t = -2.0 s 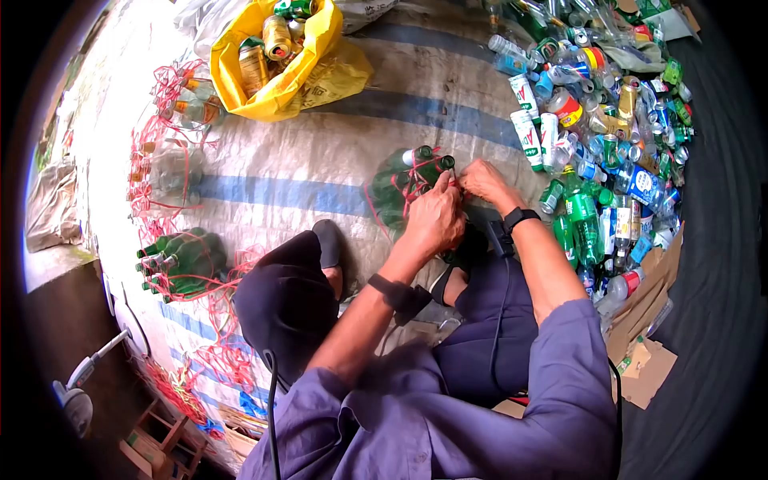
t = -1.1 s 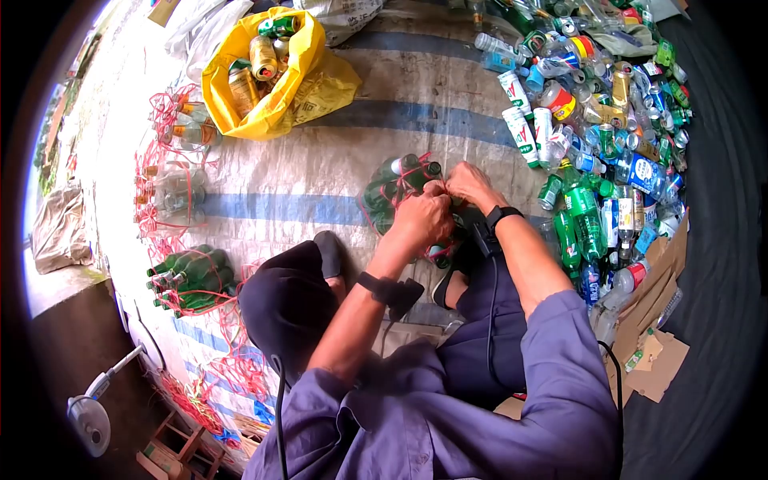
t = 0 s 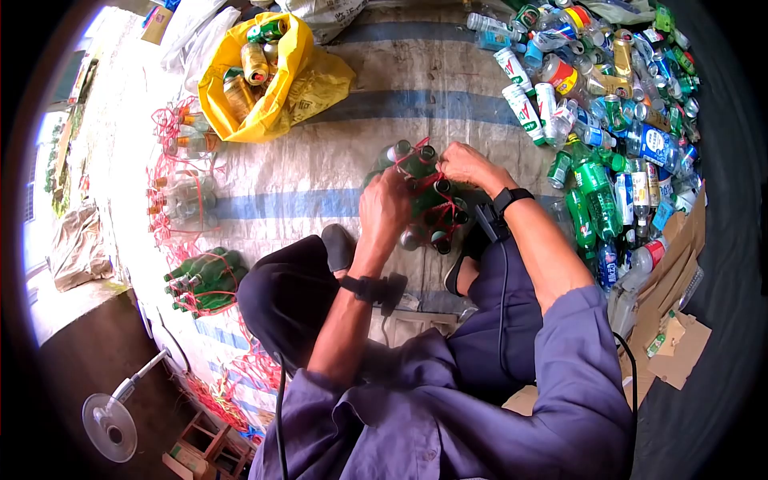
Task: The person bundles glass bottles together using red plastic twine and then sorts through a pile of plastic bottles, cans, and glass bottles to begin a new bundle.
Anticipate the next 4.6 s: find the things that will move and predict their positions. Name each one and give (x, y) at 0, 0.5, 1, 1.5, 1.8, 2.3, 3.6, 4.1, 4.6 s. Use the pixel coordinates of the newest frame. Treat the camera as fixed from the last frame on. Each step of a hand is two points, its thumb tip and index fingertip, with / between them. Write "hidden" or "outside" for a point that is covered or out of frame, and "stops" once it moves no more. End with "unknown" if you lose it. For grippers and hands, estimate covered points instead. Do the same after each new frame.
bundle of green glass bottles: (420, 196) (420, 196) (424, 198) (419, 194) (416, 192) (411, 192) (404, 193) (399, 187) (409, 186)
red plastic twine: (436, 172) (443, 174) (454, 173) (458, 169) (459, 171) (463, 167) (420, 151) (414, 148) (422, 151)
left hand: (401, 181)/(400, 176) (398, 180)/(400, 176) (412, 195)/(410, 173) (450, 201)/(453, 169) (451, 201)/(445, 172) (441, 197)/(436, 177) (441, 194)/(426, 166) (439, 196)/(426, 171) (433, 225)/(412, 190)
right hand: (439, 162)/(448, 164) (454, 157)/(461, 160) (458, 158)/(474, 160) (459, 154)/(471, 158) (464, 150)/(476, 157) (466, 143)/(483, 147) (423, 151)/(437, 145) (414, 142)/(428, 137) (416, 136)/(421, 142)

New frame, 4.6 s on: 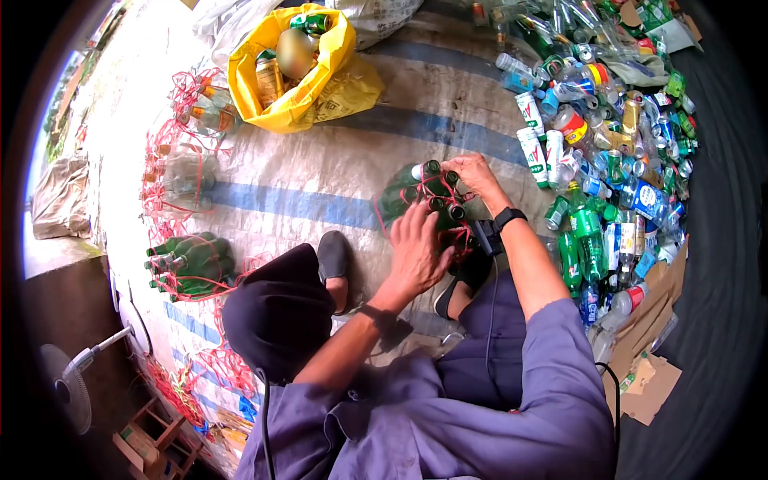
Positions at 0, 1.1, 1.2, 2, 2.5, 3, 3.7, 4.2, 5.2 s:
bundle of green glass bottles: (424, 206) (420, 237) (417, 239) (420, 242) (419, 240) (427, 258) (430, 248) (434, 245) (426, 243)
red plastic twine: (444, 175) (463, 260) (461, 266) (461, 266) (434, 276) (428, 291) (433, 284) (442, 277) (457, 276)
left hand: (450, 246)/(438, 210) (381, 211)/(374, 209) (381, 207)/(374, 205) (382, 234)/(367, 224) (384, 208)/(385, 205) (401, 249)/(393, 238) (434, 287)/(443, 275) (451, 284)/(450, 272) (449, 277)/(451, 268)
right hand: (443, 160)/(444, 166) (469, 247)/(469, 258) (466, 259)/(461, 262) (463, 258)/(465, 249) (434, 280)/(433, 281) (432, 288)/(429, 290) (431, 294)/(429, 285) (443, 279)/(442, 281) (461, 274)/(461, 281)

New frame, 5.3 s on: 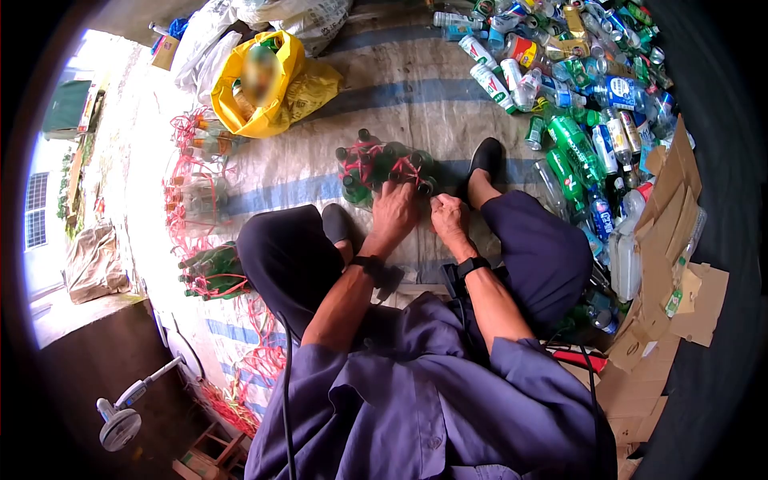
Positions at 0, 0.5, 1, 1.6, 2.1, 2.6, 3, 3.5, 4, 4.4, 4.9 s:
red plastic twine: (430, 199) (431, 203) (423, 209) (424, 220) (419, 226) (419, 224) (430, 207) (422, 204) (421, 203) (424, 206) (421, 199)
left hand: (414, 198)/(412, 188) (416, 198)/(416, 183) (420, 196)/(420, 176) (410, 193)/(420, 174) (408, 196)/(418, 176) (421, 193)/(418, 178) (420, 192)/(417, 177) (420, 192)/(415, 176) (421, 191)/(414, 179) (419, 199)/(413, 176) (413, 196)/(409, 173)
right hand: (436, 195)/(437, 203) (432, 199)/(431, 207) (411, 200)/(418, 202) (410, 193)/(418, 202) (418, 198)/(417, 208) (410, 195)/(418, 203) (433, 197)/(437, 205) (412, 197)/(413, 196) (419, 190)/(420, 189) (422, 187)/(414, 183) (420, 187)/(409, 181)

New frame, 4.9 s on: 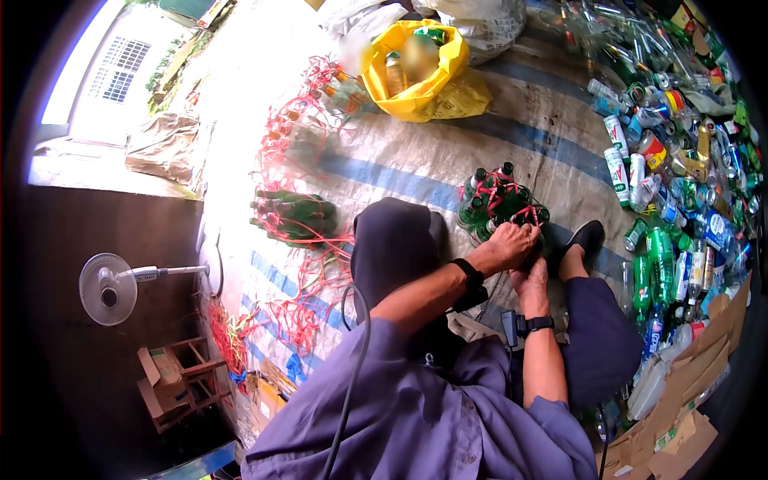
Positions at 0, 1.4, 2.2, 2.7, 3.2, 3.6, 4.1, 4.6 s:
bundle of green glass bottles: (500, 206) (513, 208) (521, 213) (520, 217) (520, 217) (520, 217) (513, 216) (511, 216)
red plastic twine: (528, 252) (524, 255) (525, 258) (528, 255) (544, 252) (527, 255) (522, 266) (523, 261)
left hand: (525, 247)/(531, 225) (527, 248)/(529, 238) (531, 251)/(529, 240) (543, 240)/(542, 234) (545, 275)/(547, 264) (522, 253)/(524, 241) (522, 244)/(525, 236) (523, 255)/(526, 243)
right hand: (531, 241)/(523, 230) (526, 245)/(523, 250) (526, 243)/(530, 245) (527, 245)/(523, 246) (540, 247)/(529, 247) (535, 245)/(539, 253) (539, 250)/(535, 254) (529, 255)/(526, 256)

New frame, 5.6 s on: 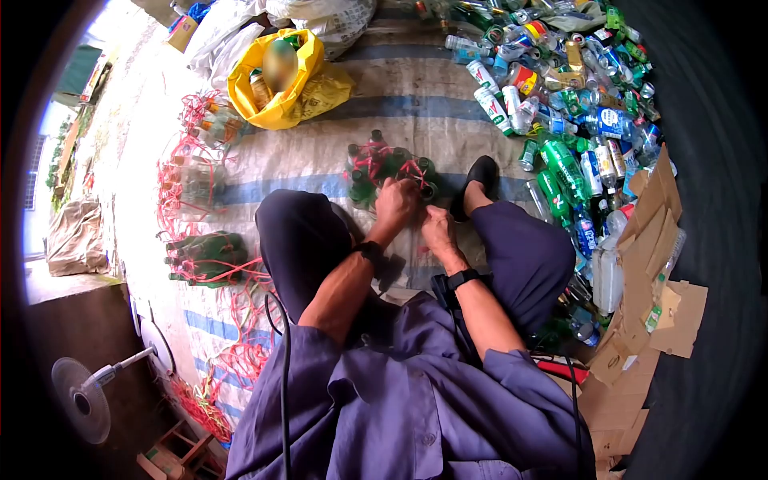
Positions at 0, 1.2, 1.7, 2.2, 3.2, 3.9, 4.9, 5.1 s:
red plastic twine: (422, 209) (422, 195) stops
right hand: (426, 209)/(425, 212) (424, 197)/(426, 205) (422, 201)/(420, 203) (422, 192)/(423, 200) (407, 205)/(404, 202) (420, 191)/(420, 200) stops

